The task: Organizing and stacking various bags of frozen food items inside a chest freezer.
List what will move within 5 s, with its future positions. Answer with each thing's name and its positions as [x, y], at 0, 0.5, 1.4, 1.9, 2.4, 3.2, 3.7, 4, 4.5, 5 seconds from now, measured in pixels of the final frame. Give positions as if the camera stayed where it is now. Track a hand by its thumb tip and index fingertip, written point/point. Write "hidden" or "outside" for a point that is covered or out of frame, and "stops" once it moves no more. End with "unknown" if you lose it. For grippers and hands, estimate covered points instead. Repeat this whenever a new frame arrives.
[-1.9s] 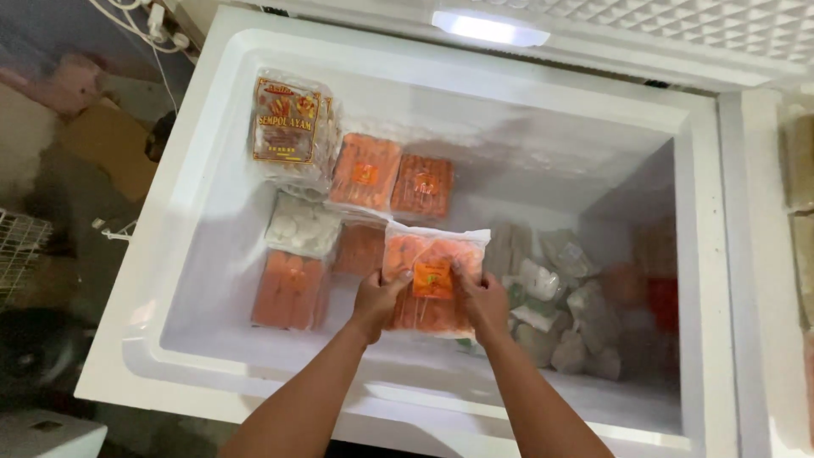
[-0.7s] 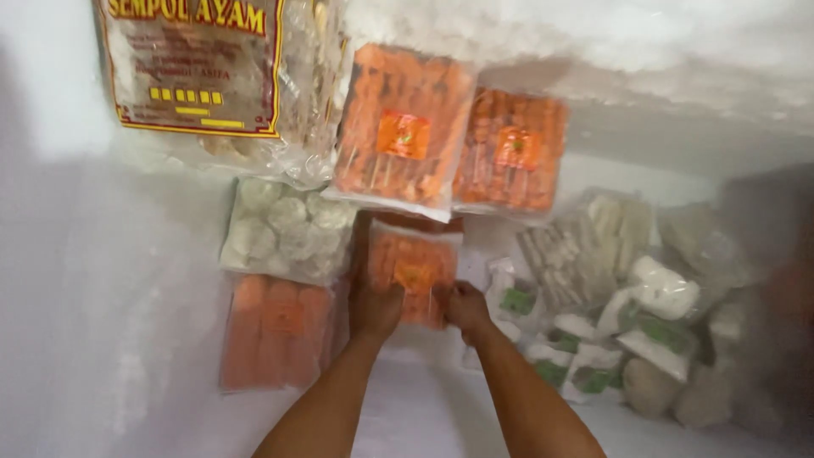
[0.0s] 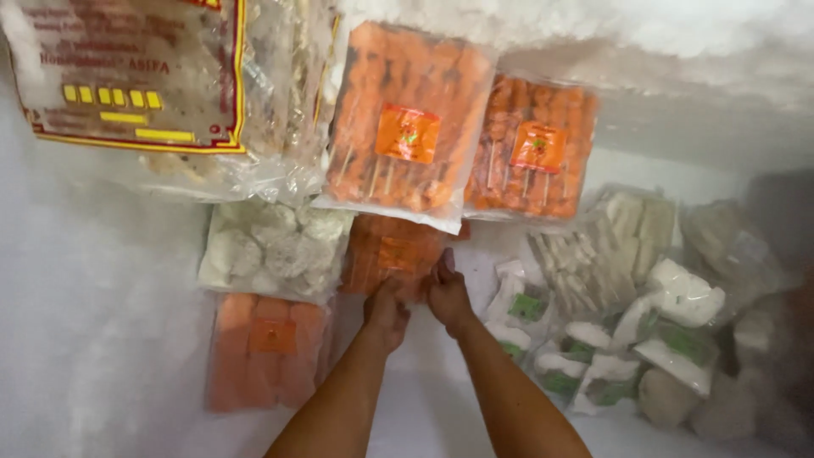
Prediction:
bag of orange skewers with orange label: [394, 254] [352, 207] stops
bag of orange skewers with orange label: hidden hidden outside outside outside outside [626, 244] [587, 235] [509, 196] [537, 198]
left hand: [401, 280]/[399, 277] [402, 345]/[363, 328] outside unknown
right hand: [427, 279]/[430, 252] [455, 358]/[473, 360] outside unknown

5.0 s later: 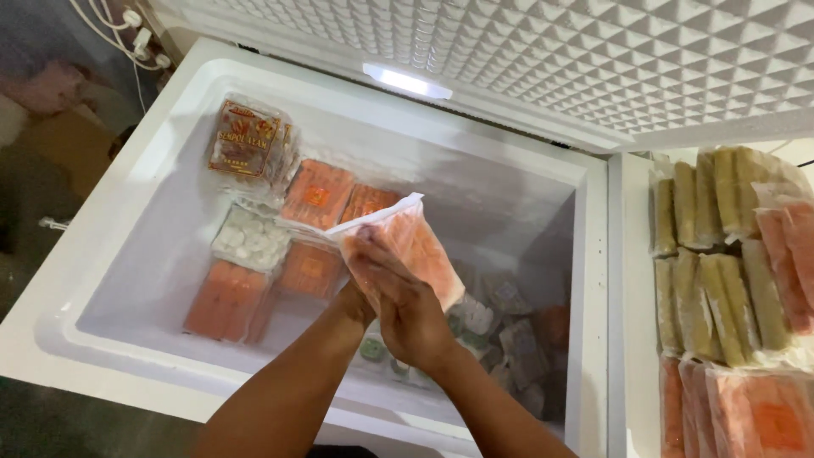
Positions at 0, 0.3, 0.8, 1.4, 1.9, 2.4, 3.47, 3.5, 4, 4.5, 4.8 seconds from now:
bag of orange skewers with orange label: [402, 258] [394, 234] [411, 254] [403, 254] [382, 266] [335, 280] [329, 286] [328, 284] [327, 276] stops
left hand: [394, 227]/[396, 233] [387, 212]/[400, 223] [371, 221]/[400, 224] [371, 238]/[397, 234] [360, 240]/[361, 244] [310, 264]/[306, 256] [319, 290]/[309, 272] [320, 288]/[310, 269] [324, 310]/[312, 281] [316, 302]/[299, 310] [323, 293]/[324, 294]
right hand: [385, 279]/[371, 244] [393, 267]/[409, 217] [452, 246]/[441, 251] [465, 251]/[458, 230] [421, 262]/[403, 279] [364, 280]/[359, 286] [344, 301]/[341, 308] [344, 298]/[341, 306] [335, 294]/[341, 287] [354, 294]/[363, 301] [345, 295]/[336, 312]

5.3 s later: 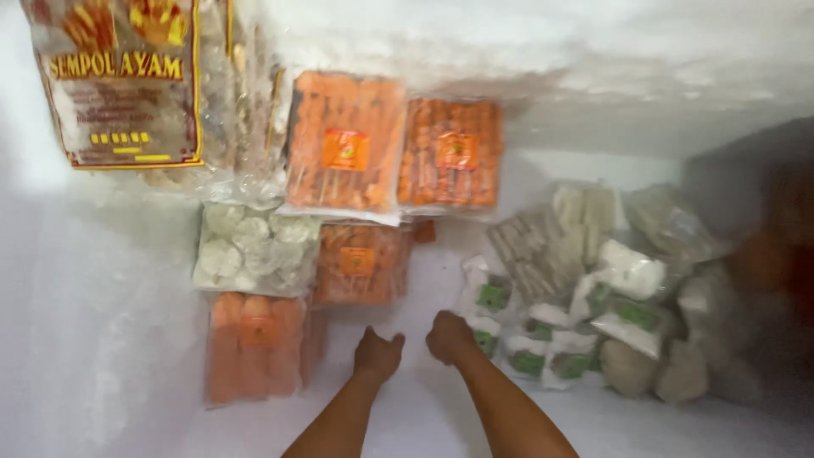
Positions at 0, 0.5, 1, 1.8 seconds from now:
left hand: [402, 333]/[380, 334] [470, 381]/[462, 342] outside/[774, 457] unknown
right hand: [438, 336]/[443, 342] [471, 386]/[483, 370] [754, 440]/[735, 432] unknown

